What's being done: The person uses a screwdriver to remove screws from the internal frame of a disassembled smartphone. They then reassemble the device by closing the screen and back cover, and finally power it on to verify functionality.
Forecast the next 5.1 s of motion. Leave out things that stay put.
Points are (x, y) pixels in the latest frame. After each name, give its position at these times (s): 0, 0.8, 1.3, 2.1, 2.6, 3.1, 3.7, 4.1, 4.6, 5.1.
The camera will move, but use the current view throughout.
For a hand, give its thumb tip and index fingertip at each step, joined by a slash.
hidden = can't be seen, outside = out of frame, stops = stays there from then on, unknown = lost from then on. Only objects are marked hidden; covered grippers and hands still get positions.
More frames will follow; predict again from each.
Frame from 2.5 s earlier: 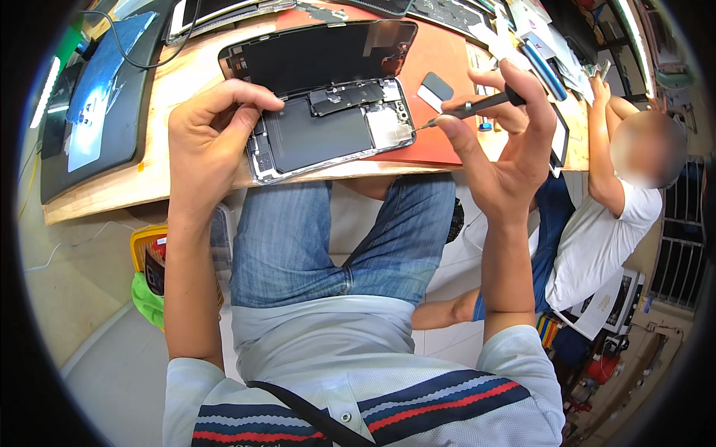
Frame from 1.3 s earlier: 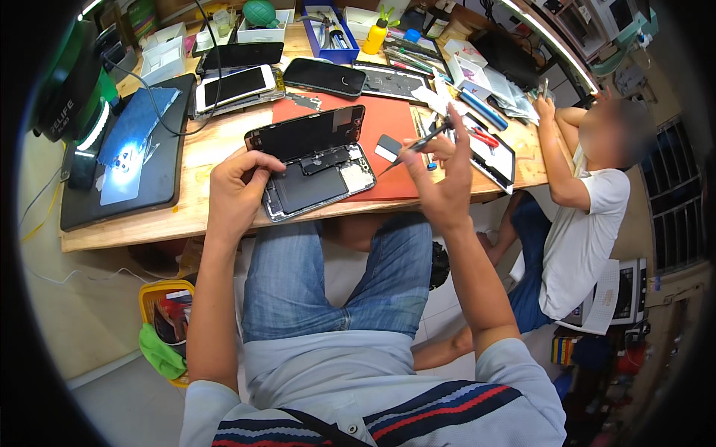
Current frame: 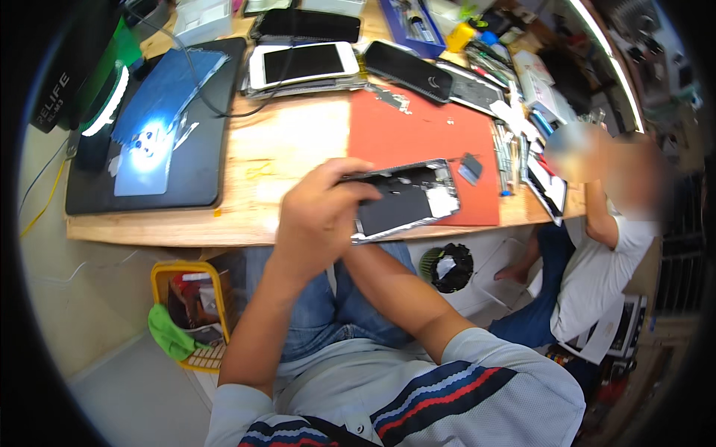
opened smartphone with raised screen: (401, 199) (400, 175) (391, 187) (387, 187) (393, 185) (386, 182) (388, 180) (391, 180) stops
silver precision screwdriver with red cap: hidden hidden hidden hidden hidden hidden hidden hidden (540, 168) (504, 202)
left hand: (346, 200)/(371, 193) (343, 164)/(359, 162) (322, 183)/(348, 179) (326, 183)/(354, 178) (326, 181)/(346, 177) (323, 178)/(339, 176) (327, 177)/(345, 172) (326, 176)/(344, 171) (329, 179)/(350, 175) (334, 174)/(352, 171)
right hand: (294, 193)/(300, 168) (306, 223)/(314, 197) (446, 201)/(451, 183) (424, 186)/(423, 172) (516, 155)/(514, 157) (501, 163)/(504, 170) (498, 144)/(509, 154) (496, 146)/(507, 160) (543, 146)/(556, 122) (476, 210)/(500, 150)

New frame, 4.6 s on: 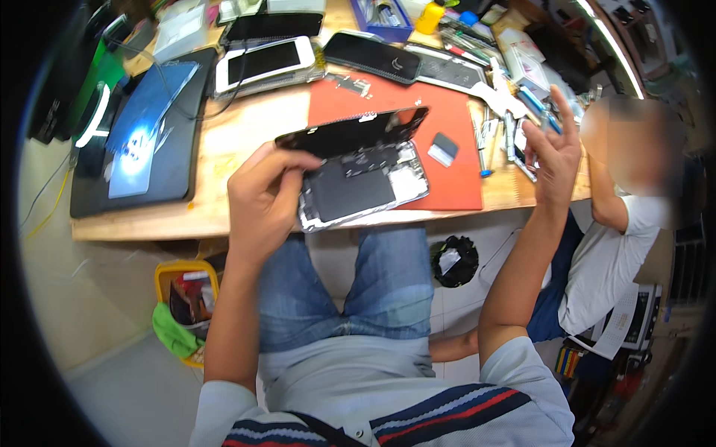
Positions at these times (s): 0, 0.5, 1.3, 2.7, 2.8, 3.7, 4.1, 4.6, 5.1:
silver precision screwdriver with red cap: (528, 145) (476, 181) (391, 205) (393, 172) stops
left hand: (293, 170)/(312, 164) (297, 165)/(314, 160) (304, 164)/(317, 159) (333, 182)/(322, 164) (333, 181)/(323, 167) (330, 181)/(325, 167) stops
right hand: (527, 120)/(541, 94) (445, 192)/(468, 124) (369, 208)/(371, 193) (380, 176)/(386, 158) (378, 178)/(385, 160) (378, 177)/(385, 161) (382, 177)/(388, 161) (376, 180)/(382, 163) (377, 180)/(383, 164)

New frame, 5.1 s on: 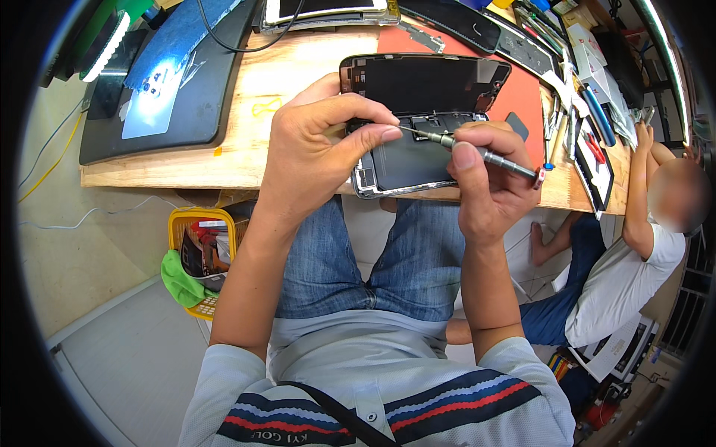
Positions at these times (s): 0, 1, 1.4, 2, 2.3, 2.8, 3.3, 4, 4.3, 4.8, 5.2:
opened smartphone with raised screen: (423, 123) (437, 130) (431, 129) (429, 130) (428, 130) (426, 129) (430, 128) (421, 131) (425, 128) stops
silver precision screwdriver with red cap: (472, 151) (575, 132) (544, 113) (504, 106) (498, 105) (484, 109) (487, 105) (487, 112) (505, 127) (471, 142) (470, 139)
left hand: (393, 135)/(390, 120) (410, 149)/(418, 132) (380, 123)/(386, 113) (382, 124)/(388, 116) (382, 129)/(388, 118) (380, 126)/(388, 115) (405, 146)/(412, 133) (384, 142)/(384, 122) (387, 142)/(385, 123) (388, 143)/(379, 125) unknown
right hand: (452, 151)/(461, 134) (556, 132)/(590, 89) (518, 124)/(555, 69) (481, 120)/(502, 56) (476, 122)/(496, 52) (466, 120)/(480, 45) (478, 118)/(484, 49) (475, 124)/(488, 55) (499, 125)/(564, 86) (461, 145)/(534, 101) (458, 144)/(530, 98)

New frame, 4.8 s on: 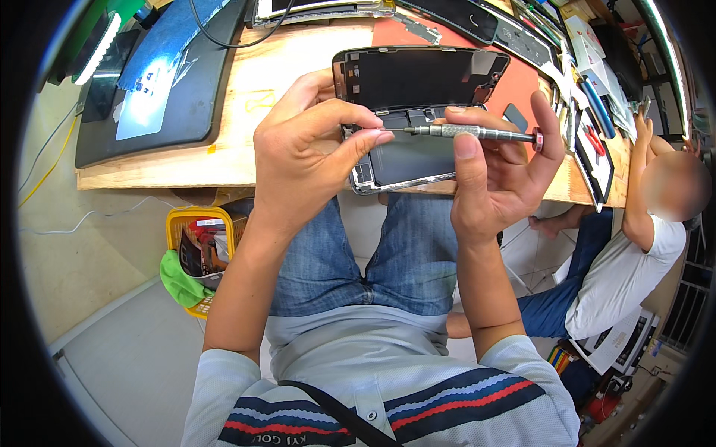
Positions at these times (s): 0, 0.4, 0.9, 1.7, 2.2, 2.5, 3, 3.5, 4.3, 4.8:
silver precision screwdriver with red cap: (468, 133) (466, 130) (466, 129) (498, 91) (492, 93) (490, 89) (475, 84) (473, 83) (468, 81) (478, 84)
right hand: (457, 136)/(532, 91) (455, 136)/(528, 88) (458, 132)/(529, 84) (486, 98)/(524, 22) (473, 101)/(504, 27) (466, 101)/(494, 24) (460, 103)/(479, 22) (460, 100)/(474, 19) (456, 93)/(458, 16) (461, 98)/(468, 69)

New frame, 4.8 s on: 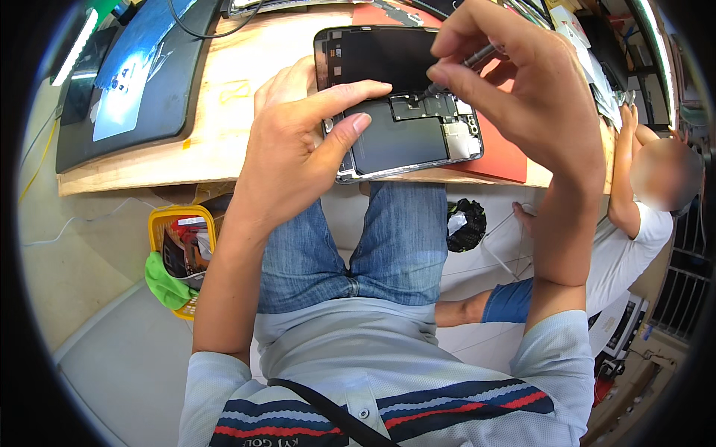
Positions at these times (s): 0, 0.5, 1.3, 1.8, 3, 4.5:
silver precision screwdriver with red cap: (461, 67) (443, 87) (460, 76) (462, 72) (478, 101) (442, 126)
left hand: (366, 121)/(385, 88) (367, 121)/(386, 90) (368, 122)/(385, 96) (366, 120)/(381, 95) (333, 96)/(351, 80) (359, 130)/(354, 106)
right hand: (444, 81)/(451, 53) (448, 63)/(452, 58) (454, 78)/(445, 59) (440, 58)/(444, 48) (477, 101)/(480, 68) (444, 140)/(461, 96)

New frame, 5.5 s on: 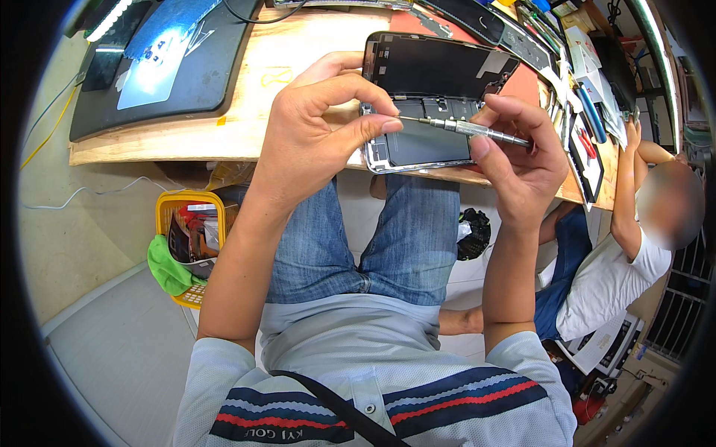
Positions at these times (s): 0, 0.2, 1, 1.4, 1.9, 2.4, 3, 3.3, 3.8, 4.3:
silver precision screwdriver with red cap: (470, 129) (470, 128) (496, 109) (517, 93) (517, 87) (504, 82) (514, 68) (514, 72) (484, 142) (444, 156)
left hand: (398, 131)/(393, 111) (396, 128)/(390, 111) (398, 137)/(392, 95) (393, 131)/(390, 92) (388, 124)/(389, 91) (383, 115)/(387, 91) (382, 113)/(387, 90) (380, 110)/(387, 90) (379, 102)/(389, 91) (377, 103)/(386, 92)
right hand: (472, 139)/(490, 95) (473, 139)/(491, 95) (494, 111)/(496, 74) (517, 96)/(503, 54) (517, 90)/(501, 52) (501, 69)/(490, 52) (502, 67)/(489, 46) (502, 72)/(495, 55) (492, 144)/(504, 116) (445, 162)/(454, 131)

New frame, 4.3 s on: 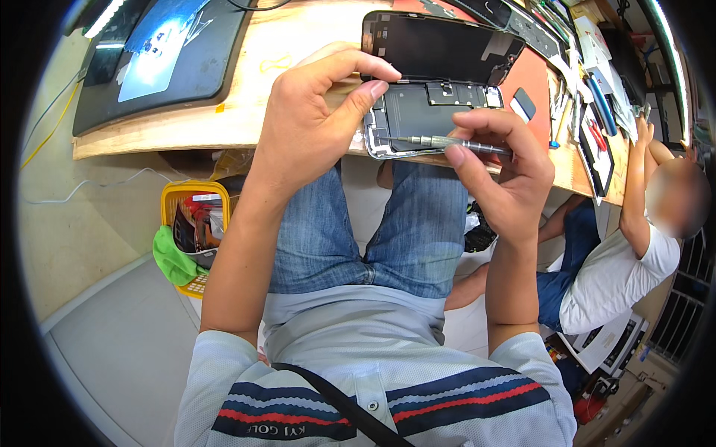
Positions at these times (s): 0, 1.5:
silver precision screwdriver with red cap: (450, 143) (472, 118)
left hand: (379, 88)/(389, 77) (397, 116)/(393, 97)
right hand: (451, 149)/(460, 117) (474, 126)/(488, 96)

